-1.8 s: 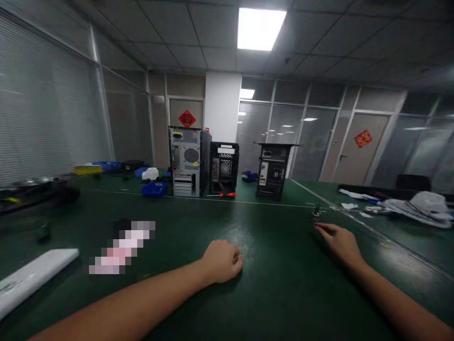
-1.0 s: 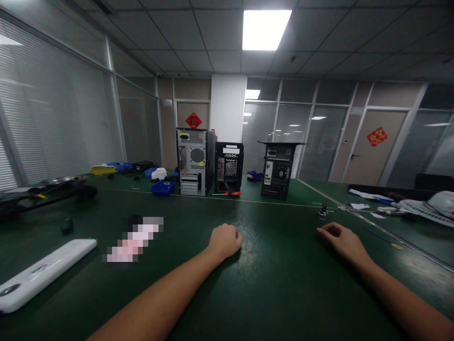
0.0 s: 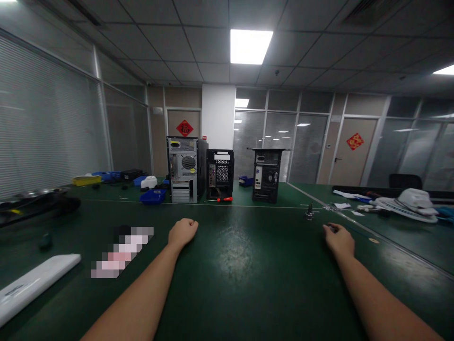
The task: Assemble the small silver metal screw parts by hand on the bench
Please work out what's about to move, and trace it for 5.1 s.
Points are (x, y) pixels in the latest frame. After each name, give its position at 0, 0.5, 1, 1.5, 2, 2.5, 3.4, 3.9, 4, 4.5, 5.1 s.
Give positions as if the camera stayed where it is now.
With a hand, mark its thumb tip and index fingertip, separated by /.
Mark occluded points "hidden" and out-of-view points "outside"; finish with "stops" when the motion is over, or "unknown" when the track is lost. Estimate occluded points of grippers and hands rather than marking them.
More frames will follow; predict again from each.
small silver metal screw part: (333, 228) (277, 230) (246, 242) (245, 243) (242, 244) (271, 229) (316, 230) (314, 228) (314, 228) (311, 226) (315, 234)
left hand: (197, 223)/(194, 234) (229, 232)/(226, 234) (242, 242)/(240, 245) (242, 247)/(241, 253) (241, 244)/(239, 255) (221, 227)/(220, 233) (218, 231)/(216, 236) stops
right hand: (325, 226)/(329, 227) (273, 231)/(267, 224) (247, 249)/(237, 229) (247, 253)/(240, 240) (243, 246)/(241, 246) (263, 225)/(262, 229) (318, 227)/(314, 227) (319, 226)/(318, 224) (319, 228)/(318, 224) (307, 226)/(309, 221) (323, 221)/(325, 222)

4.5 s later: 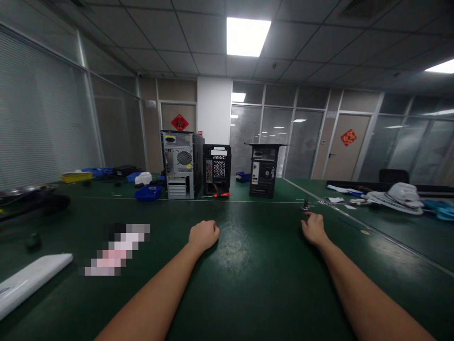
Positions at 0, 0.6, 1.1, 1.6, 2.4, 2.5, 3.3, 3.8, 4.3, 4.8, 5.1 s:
small silver metal screw part: (306, 220) (310, 227) (310, 227) (310, 228) (310, 228) (310, 227) (248, 234) (250, 234) (242, 236) stops
left hand: (216, 227)/(214, 232) (216, 227)/(214, 232) (216, 228)/(214, 232) (216, 228)/(214, 232) (216, 228)/(214, 232) (216, 228)/(214, 232) (244, 238)/(240, 238) (241, 236)/(239, 236) (243, 241)/(239, 249) (243, 237)/(240, 246) (242, 235)/(242, 243)
right hand: (303, 220)/(304, 214) (318, 214)/(320, 216) (312, 220)/(312, 220) (309, 221)/(310, 221) (310, 221)/(310, 221) (308, 222)/(308, 221) (247, 240)/(241, 218) (252, 234)/(241, 221) (247, 245)/(235, 231) (246, 240)/(236, 230) (244, 237)/(239, 230)

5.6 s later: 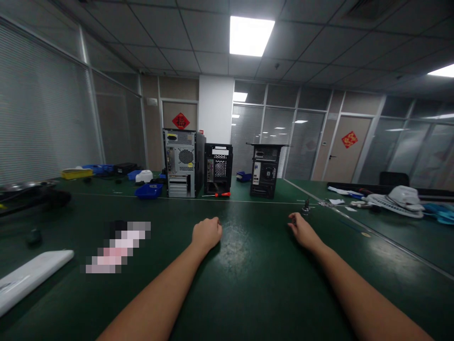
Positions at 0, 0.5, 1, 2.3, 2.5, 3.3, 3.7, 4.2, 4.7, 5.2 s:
small silver metal screw part: (294, 222) (310, 222) (312, 229) (313, 230) (312, 230) (312, 230) (310, 230) (283, 225) (248, 235) (247, 237)
left hand: (219, 225)/(218, 226) (218, 227)/(215, 228) (218, 227)/(216, 228) (218, 228)/(216, 228) (218, 228)/(216, 228) (219, 228)/(216, 228) (218, 228)/(216, 228) (228, 229)/(225, 230) (244, 237)/(242, 236) (244, 238)/(239, 244)
right hand: (289, 223)/(289, 218) (307, 220)/(306, 217) (313, 221)/(315, 220) (315, 223)/(316, 220) (314, 223)/(315, 221) (309, 223)/(311, 225) (309, 223)/(307, 222) (281, 231)/(276, 212) (251, 243)/(238, 222) (250, 240)/(239, 220)

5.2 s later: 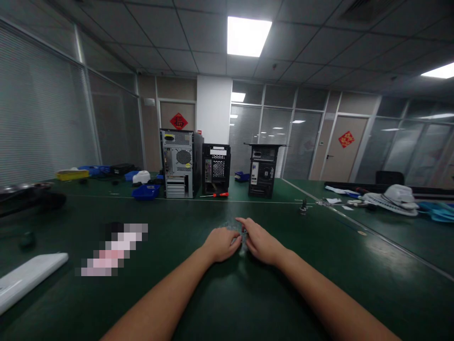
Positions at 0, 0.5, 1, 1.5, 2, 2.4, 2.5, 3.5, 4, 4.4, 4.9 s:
small silver metal screw part: (244, 237) (240, 237) (260, 222) (300, 222) (298, 222) (297, 223) (297, 223) (299, 228) stops
left hand: (241, 238)/(237, 244) (241, 237)/(238, 244) (230, 230)/(231, 228) (219, 229)/(220, 227) stops
right hand: (247, 240)/(236, 220) (243, 241)/(231, 225) (259, 224)/(255, 214) (294, 223)/(294, 219) (295, 226)/(293, 220) (294, 226)/(292, 223) (293, 226)/(291, 222) (302, 218)/(303, 210) (301, 220)/(300, 212) (299, 222)/(298, 217) (298, 221)/(301, 223)

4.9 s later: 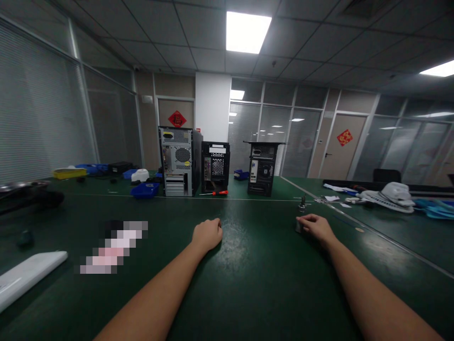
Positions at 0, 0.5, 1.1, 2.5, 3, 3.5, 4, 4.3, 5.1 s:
small silver metal screw part: (299, 225) (297, 224) (311, 221) (313, 226) (312, 226) (311, 226) (309, 226) (313, 221) (295, 218)
right hand: (297, 219)/(300, 220) (297, 219)/(295, 220) (306, 218)/(305, 218) (313, 218)/(315, 218) (313, 218)/(314, 218) (309, 219)/(312, 220) (311, 219)/(310, 218) (306, 222)/(308, 218) (292, 220)/(289, 211)

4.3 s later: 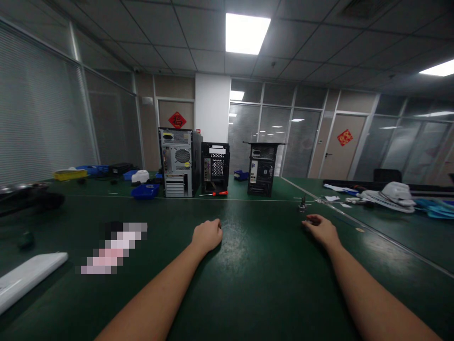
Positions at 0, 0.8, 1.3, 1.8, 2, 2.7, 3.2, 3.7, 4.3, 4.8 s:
small silver metal screw part: (314, 222) (294, 218) (243, 230) (247, 231) (247, 230) (241, 234) (264, 224) (304, 218) (308, 226) (306, 225)
left hand: (219, 229)/(220, 228) (221, 228)/(222, 227) (240, 235)/(237, 234) (239, 234)/(236, 237) (241, 236)/(241, 235) (241, 236)/(239, 240) (234, 228)/(229, 232) (222, 219)/(217, 226) stops
right hand: (306, 222)/(308, 218) (292, 221)/(288, 211) (246, 236)/(236, 218) (248, 235)/(239, 215) (249, 234)/(238, 214) (244, 237)/(232, 223) (264, 227)/(258, 220) (300, 222)/(299, 215) (310, 214)/(312, 213) (304, 217)/(304, 216)

